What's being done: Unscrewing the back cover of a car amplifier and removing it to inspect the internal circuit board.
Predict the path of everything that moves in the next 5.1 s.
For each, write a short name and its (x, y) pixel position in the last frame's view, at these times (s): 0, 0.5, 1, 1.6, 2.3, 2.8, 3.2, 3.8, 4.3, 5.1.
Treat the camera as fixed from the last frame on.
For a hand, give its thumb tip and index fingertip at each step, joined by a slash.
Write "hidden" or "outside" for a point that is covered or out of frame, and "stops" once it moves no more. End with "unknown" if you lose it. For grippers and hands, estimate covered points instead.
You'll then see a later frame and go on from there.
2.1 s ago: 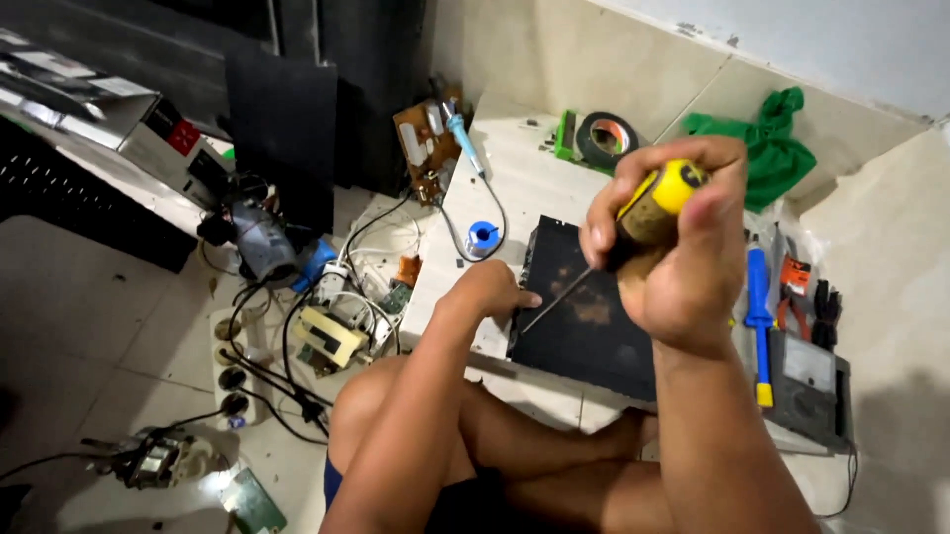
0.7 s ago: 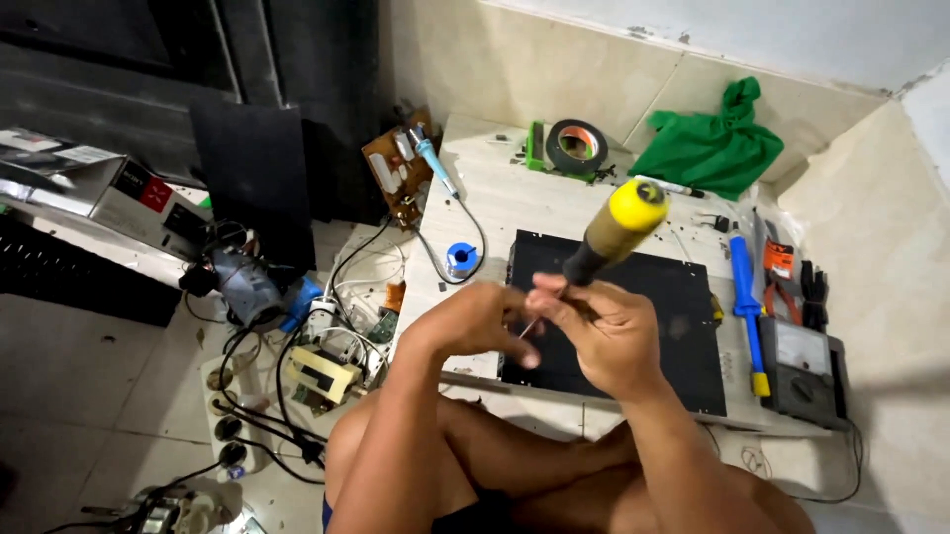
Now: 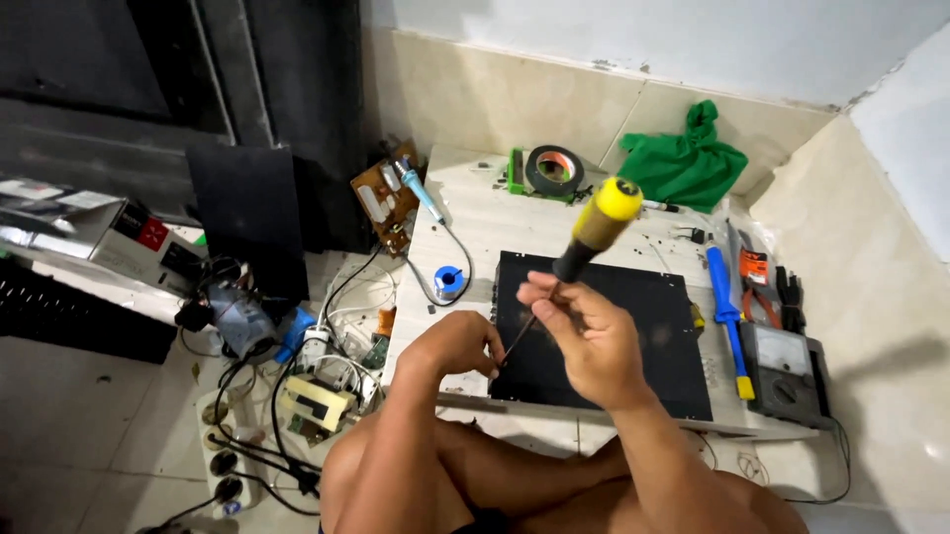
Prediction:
long screwdriver with yellow and black handle: (570, 263) (610, 278) (762, 287) (861, 310) (858, 317) (856, 316) (848, 334) (774, 354) (722, 340) (721, 361)
left hand: (496, 375)/(497, 367) (498, 379)/(504, 369) (512, 368)/(512, 375) (568, 219)/(578, 230) (567, 209)/(567, 216) (577, 205)/(590, 210) (592, 199)/(601, 202) (474, 341)/(468, 332) (488, 340)/(485, 326) (485, 338)/(480, 326)
right hand: (531, 304)/(525, 287) (553, 315)/(556, 299) (679, 305)/(678, 287) (770, 310)/(770, 298) (768, 313)/(769, 305) (770, 312)/(767, 300) (779, 322)/(766, 305) (770, 327)/(757, 311) (716, 335)/(699, 325) (698, 339)/(694, 357)

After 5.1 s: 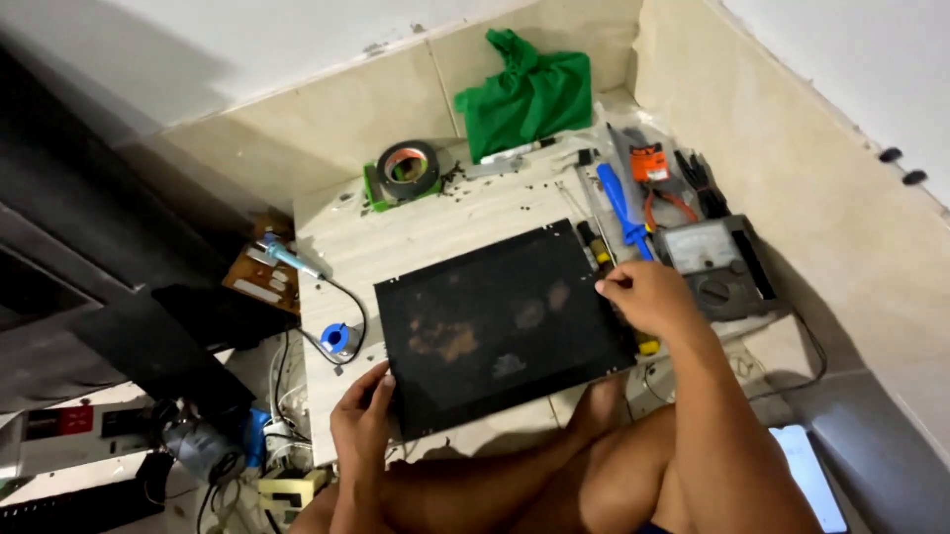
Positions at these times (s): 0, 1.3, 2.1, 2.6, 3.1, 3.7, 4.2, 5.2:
black metal amplifier cover: (502, 326) (506, 324) (501, 327) (478, 310) (489, 273) (700, 126) (689, 86) (679, 104)
left hand: (387, 381)/(385, 367) (353, 376)/(362, 362) (383, 360)/(374, 345) (363, 358)/(354, 338) (358, 292)/(346, 267) (358, 361)/(355, 352) (367, 338)/(365, 335) (366, 329)/(364, 328)
right hand: (597, 283)/(606, 300) (594, 297)/(610, 302) (594, 295)/(610, 304) (589, 274)/(597, 273) (595, 271)/(592, 241) (759, 218)/(779, 211) (740, 141)/(744, 135) (733, 151)/(733, 169)

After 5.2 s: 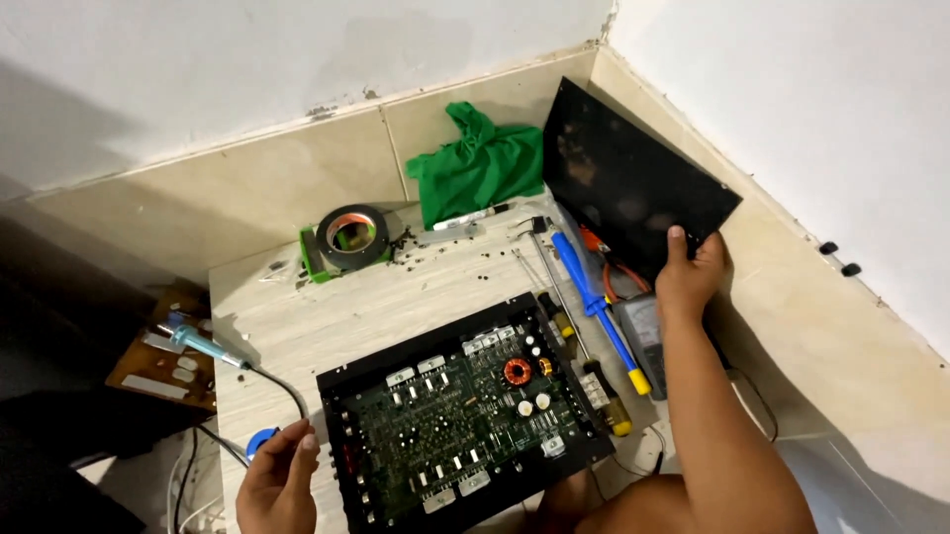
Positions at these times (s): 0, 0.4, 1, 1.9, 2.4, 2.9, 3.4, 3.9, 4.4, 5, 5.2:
black metal amplifier cover: (629, 181) (629, 185) (625, 222) stops
left hand: (308, 432)/(305, 428) (304, 435)/(299, 427) (341, 462)/(326, 438) (372, 481)/(333, 455) (373, 466)/(349, 443) (344, 427)/(324, 411) (334, 422)/(323, 459) (322, 436)/(304, 423) (338, 428)/(318, 452) (350, 429)/(334, 452) (347, 430)/(328, 463)
right hand: (681, 227)/(682, 243) (686, 255)/(701, 254) (608, 368)/(617, 361) (596, 394)/(601, 377) (598, 395)/(595, 375) (566, 339)/(567, 328) (554, 358)/(587, 374) (567, 359)/(598, 373) (568, 343)/(572, 357) (561, 356)/(600, 368) (555, 365)/(581, 365)

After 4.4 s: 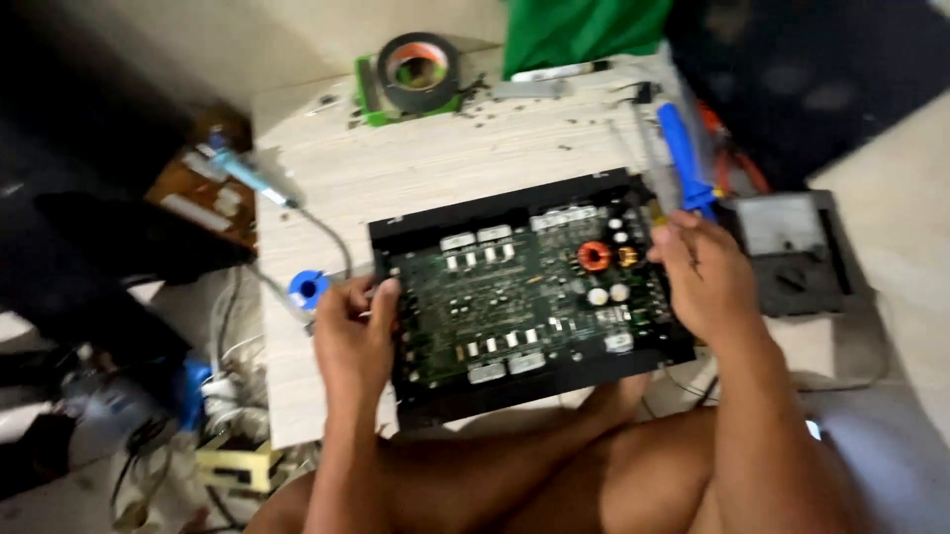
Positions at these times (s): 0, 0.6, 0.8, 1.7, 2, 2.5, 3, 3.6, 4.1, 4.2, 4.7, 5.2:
left hand: (385, 282)/(362, 303) (397, 285)/(378, 306) (394, 286)/(371, 316) (394, 280)/(382, 299) (393, 285)/(373, 315) (396, 285)/(379, 294) (400, 286)/(382, 302) (399, 289)/(378, 315) (391, 288)/(374, 321) (393, 288)/(379, 319) (396, 290)/(377, 321) (393, 295)/(369, 281)
right hand: (662, 230)/(657, 250) (648, 245)/(695, 264) (639, 254)/(668, 260) (667, 248)/(681, 224) (660, 238)/(674, 222) (651, 242)/(680, 213) (670, 231)/(680, 222) (676, 227)/(687, 218) (673, 229)/(683, 220) (677, 228)/(687, 218) (672, 228)/(683, 218) (695, 269)/(697, 263)

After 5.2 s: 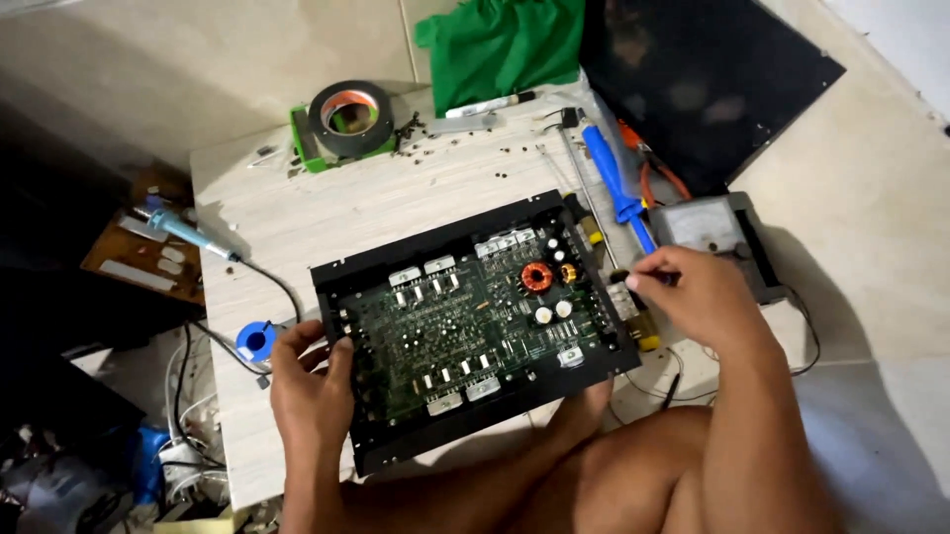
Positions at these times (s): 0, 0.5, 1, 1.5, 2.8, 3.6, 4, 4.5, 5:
long screwdriver with yellow and black handle: (620, 285) (620, 285) (626, 281) (637, 261) (776, 216) (670, 248) (645, 253) (646, 253) (701, 221)
left hand: (342, 341)/(317, 329) (350, 352)/(313, 324) (347, 355)/(318, 322) (348, 357)/(321, 323) (346, 358)/(324, 325) (360, 341)/(359, 300) (358, 338)/(354, 305) (380, 338)/(377, 318) (370, 344)/(358, 331)
right hand: (633, 281)/(636, 275) (643, 318)/(638, 291) (643, 341)/(638, 280) (663, 298)/(669, 272) (849, 240)/(839, 201) (776, 223)/(750, 204) (740, 228)/(720, 211) (744, 225)/(718, 210) (791, 221)/(770, 208)

